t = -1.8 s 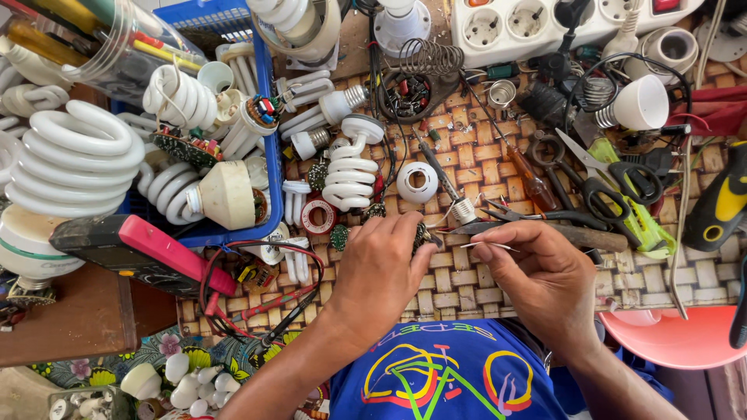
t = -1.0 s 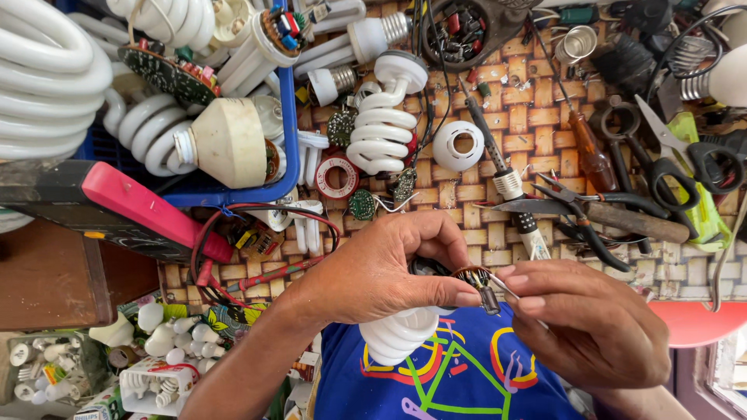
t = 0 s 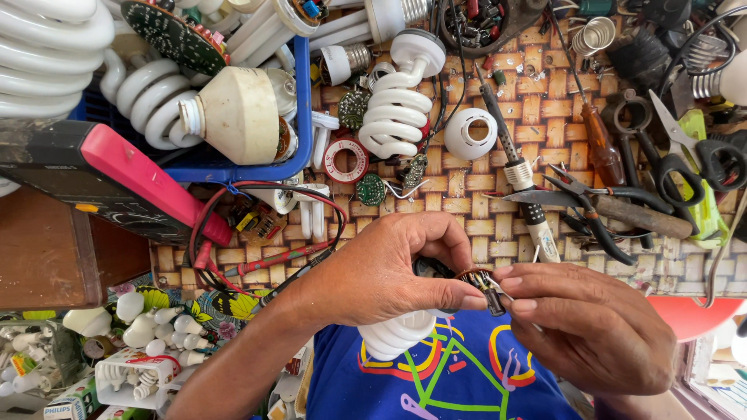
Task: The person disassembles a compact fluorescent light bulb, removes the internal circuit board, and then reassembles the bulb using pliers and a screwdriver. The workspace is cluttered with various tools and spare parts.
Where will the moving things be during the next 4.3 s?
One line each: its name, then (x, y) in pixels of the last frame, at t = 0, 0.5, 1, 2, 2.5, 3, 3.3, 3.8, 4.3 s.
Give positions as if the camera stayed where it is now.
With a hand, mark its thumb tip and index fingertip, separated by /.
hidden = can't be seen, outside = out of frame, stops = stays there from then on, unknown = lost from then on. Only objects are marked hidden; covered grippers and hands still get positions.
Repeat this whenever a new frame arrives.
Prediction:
spiral CFL bulb with attached circuit board: (404, 320) (418, 311) (430, 297) (452, 302) (467, 304) (467, 300) (467, 301) (470, 305) (479, 290)
short thin white wire: (504, 294) (503, 286) (496, 274) hidden hidden hidden hidden hidden hidden
left hand: (481, 305)/(467, 277) (483, 301)/(461, 271) (488, 290)/(462, 260) (470, 256)/(484, 211) (473, 244)/(491, 224) (467, 239)/(475, 219) (464, 236)/(471, 213) (464, 239)/(471, 213) (458, 225)/(473, 202)
right hand: (504, 319)/(522, 305) (505, 306)/(521, 299) (505, 288)/(521, 281) (498, 234)/(503, 234) (488, 236)/(482, 224) (482, 234)/(477, 224) (484, 224)/(475, 212) (478, 221)/(475, 219) (504, 213)/(479, 205)

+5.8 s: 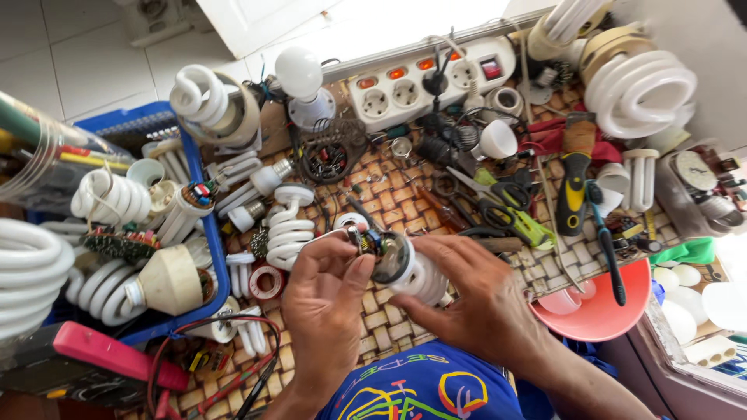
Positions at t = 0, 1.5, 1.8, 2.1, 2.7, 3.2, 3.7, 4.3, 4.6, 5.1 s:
spiral CFL bulb with attached circuit board: (406, 266) (459, 186) (459, 186) (459, 186) (459, 186) hidden hidden hidden hidden hidden
spiral CFL bulb with open round base: (288, 230) (284, 231) (286, 231) (298, 270) (302, 320) (325, 316) (325, 322) (335, 341) (341, 350) (346, 359)
black-handled needle-nose pliers: (431, 249) (431, 249) (431, 249) (431, 249) (431, 249) (443, 249) (484, 242) (389, 260) (382, 289) (385, 310)
left hand: (367, 262)/(351, 252) (232, 304)/(228, 296) (219, 313)/(215, 304) (260, 326)/(227, 261) (329, 326)/(275, 296) (341, 310)/(312, 278) (299, 321)/(309, 288) (303, 333)/(327, 317) (312, 339)/(330, 325) (314, 347)/(332, 333)
right hand: (392, 304)/(407, 244) (278, 285)/(257, 234) (283, 283)/(260, 239) (309, 322)/(294, 307) (422, 261)/(419, 279) (436, 250)/(440, 237) (517, 250)/(495, 235) (404, 291)/(395, 284) (378, 311)/(389, 305) (373, 312)/(381, 309)

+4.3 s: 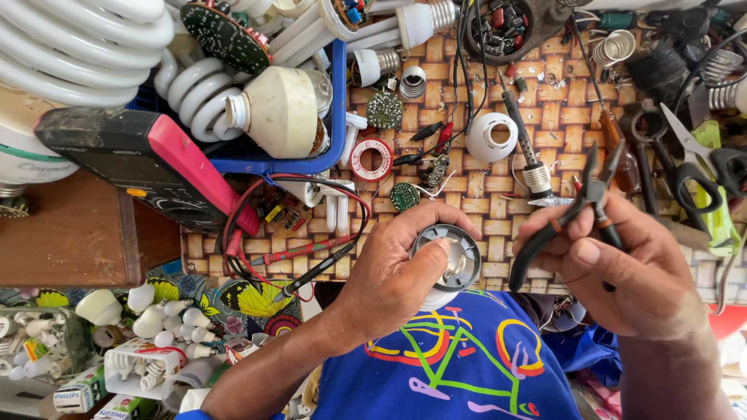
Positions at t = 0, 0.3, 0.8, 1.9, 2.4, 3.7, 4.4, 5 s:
spiral CFL bulb with open round base: (444, 262) (447, 275) (448, 288) (453, 298) (454, 301) (458, 268) (468, 276) (466, 281)
black-handled needle-nose pliers: (589, 204) (553, 235) (535, 258) (534, 266) (520, 272) (517, 252) (565, 238) (530, 251)
left hand: (440, 248)/(474, 241) (453, 261)/(480, 254) (453, 271)/(480, 264) (454, 277)/(484, 274) (455, 281)/(479, 280) (461, 240)/(468, 246) (463, 246)/(481, 250) (471, 247)/(477, 252)
right hand: (589, 250)/(579, 237) (528, 257)/(555, 258) (512, 253)/(529, 255) (526, 263)/(552, 274) (525, 270)/(547, 270) (500, 247)/(519, 273) (527, 233)/(527, 258) (521, 249)/(528, 253)

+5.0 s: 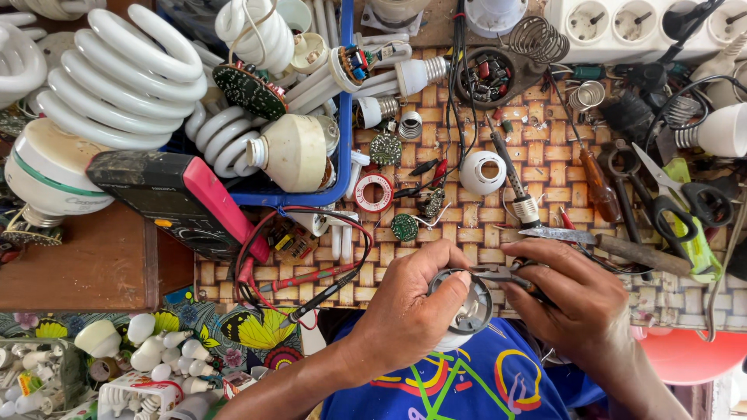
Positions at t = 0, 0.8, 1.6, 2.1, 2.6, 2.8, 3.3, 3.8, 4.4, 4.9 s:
spiral CFL bulb with open round base: (458, 304) (460, 296) (463, 297) (461, 296) (449, 300) (440, 291) (447, 295) stops
black-handled needle-nose pliers: (516, 276) (533, 273) (517, 277) (514, 282) (694, 214) (556, 260) (517, 277) (520, 284) (515, 292) (518, 292)
left hand: (461, 273)/(467, 278) (460, 277)/(471, 272) (467, 276)/(473, 271) (464, 272)/(469, 271) (451, 278)/(463, 278) (440, 268)/(451, 262) (440, 280)/(460, 267) (442, 279)/(467, 269) (445, 278)/(470, 271) (470, 286)/(470, 268)
right hand: (508, 275)/(515, 279) (516, 266)/(522, 277) (505, 276)/(530, 290) (498, 273)/(512, 289) (629, 239)/(593, 268) (548, 249)/(546, 263) (508, 278)/(519, 280) (512, 281)/(538, 298) (508, 292)/(539, 309) (509, 290)/(529, 302)

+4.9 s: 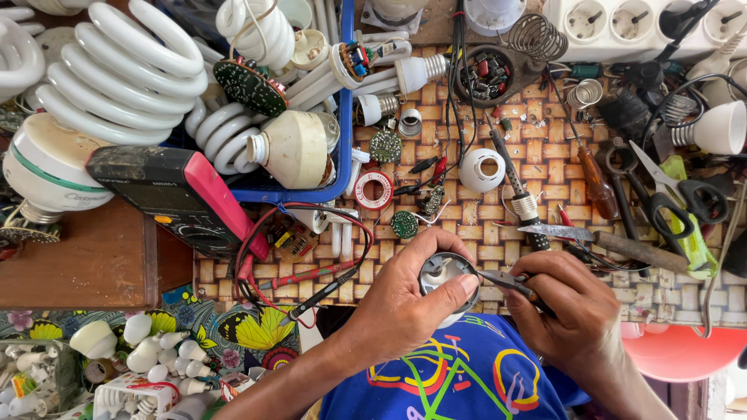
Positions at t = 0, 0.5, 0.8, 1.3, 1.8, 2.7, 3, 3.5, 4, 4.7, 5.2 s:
spiral CFL bulb with open round base: (447, 286) (449, 278) (454, 281) (454, 288) (451, 294) (455, 298) (455, 292) (437, 272) (461, 282) (465, 288) (466, 292)
black-handled needle-nose pliers: (516, 285) (514, 280) (514, 279) (586, 249) (524, 279) (514, 285) (514, 283) (595, 255) (581, 203) stops
left hand: (469, 278)/(469, 261) (473, 264)/(478, 259) (475, 269)/(480, 259) (479, 277)/(478, 272) (477, 283)/(470, 271) (483, 291)/(475, 278) (476, 271)/(471, 269) (464, 263)/(457, 263) (506, 314)/(470, 251) (513, 335)/(469, 255) (511, 340)/(475, 252)
right hand: (507, 283)/(526, 295) (507, 276)/(516, 287) (505, 275)/(515, 285) (545, 257)/(542, 292) (510, 282)/(521, 285) (503, 289)/(519, 293) (507, 280)/(518, 291) (584, 237)/(581, 260) (570, 209)/(590, 203) (489, 267)/(493, 272) (499, 260)/(497, 230)

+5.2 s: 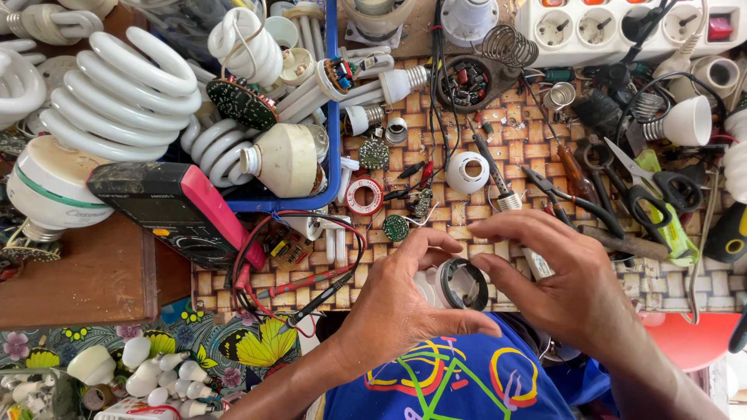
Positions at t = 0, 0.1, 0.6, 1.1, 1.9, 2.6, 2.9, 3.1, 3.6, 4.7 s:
spiral CFL bulb with open round base: (452, 287) (452, 289) (448, 291) (450, 294) (451, 303) (449, 319) (453, 308) (454, 300) stops
left hand: (495, 329)/(459, 250) (495, 330)/(457, 258) (489, 333)/(456, 264) (489, 337)/(459, 269) (486, 350)/(467, 284) (471, 342)/(471, 287) (479, 351)/(464, 278) (483, 348)/(461, 272) (490, 348)/(460, 275) (486, 340)/(464, 277)
right hand: (482, 255)/(478, 227) (477, 257)/(474, 248) (467, 273)/(464, 268) (474, 277)/(462, 262) (480, 275)/(477, 274) (487, 287)/(489, 278) (497, 280)/(486, 277) (494, 283)/(480, 271) (485, 294)/(489, 296) (475, 282)/(477, 286)

